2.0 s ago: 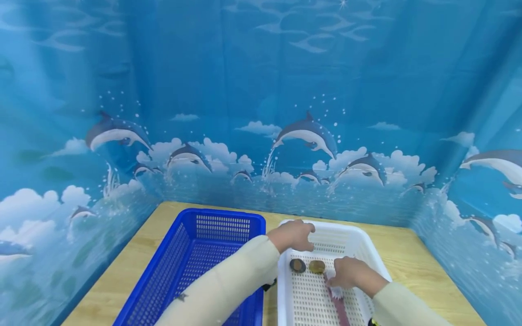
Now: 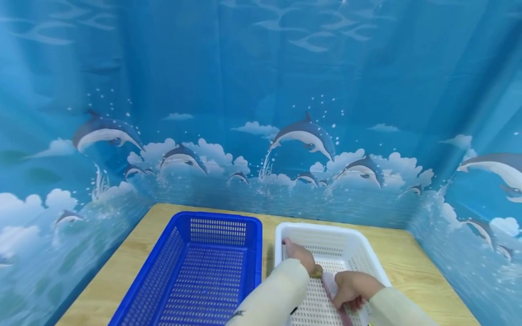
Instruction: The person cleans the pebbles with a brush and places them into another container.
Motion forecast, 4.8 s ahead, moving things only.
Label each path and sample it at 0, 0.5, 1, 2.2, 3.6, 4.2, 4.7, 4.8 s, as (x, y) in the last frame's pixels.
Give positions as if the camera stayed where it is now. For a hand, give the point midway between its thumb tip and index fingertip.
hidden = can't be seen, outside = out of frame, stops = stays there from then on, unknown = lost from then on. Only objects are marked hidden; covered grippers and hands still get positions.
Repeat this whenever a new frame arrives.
dark gray-green pebble: hidden hidden hidden (323, 257) (324, 246) (320, 256) (318, 250) (317, 251)
pink scrub brush: (336, 298) (339, 296) (345, 294) (351, 266) (345, 258) (339, 260) stops
left hand: (312, 265) (311, 268) (310, 264) (322, 256) (322, 245) (321, 249) (318, 245) (319, 245)
right hand: (341, 304) (343, 303) (346, 299) (345, 263) (340, 252) (332, 256) stops

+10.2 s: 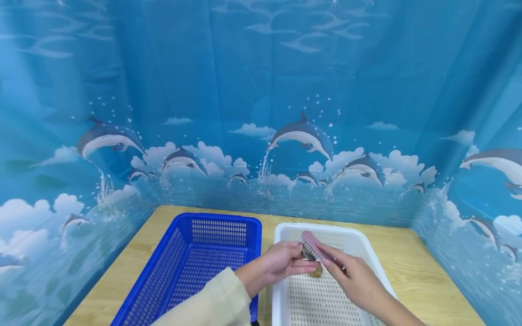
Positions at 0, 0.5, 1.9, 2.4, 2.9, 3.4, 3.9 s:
dark gray-green pebble: (308, 252) (312, 251) (307, 251) (309, 252) (315, 260) (306, 251) (311, 259)

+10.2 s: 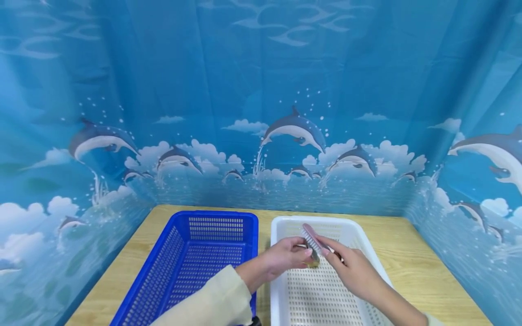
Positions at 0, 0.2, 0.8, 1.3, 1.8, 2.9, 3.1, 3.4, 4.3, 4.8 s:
dark gray-green pebble: (312, 251) (314, 252) (310, 248) (306, 248) (304, 249) (306, 248) (306, 249) (304, 250) stops

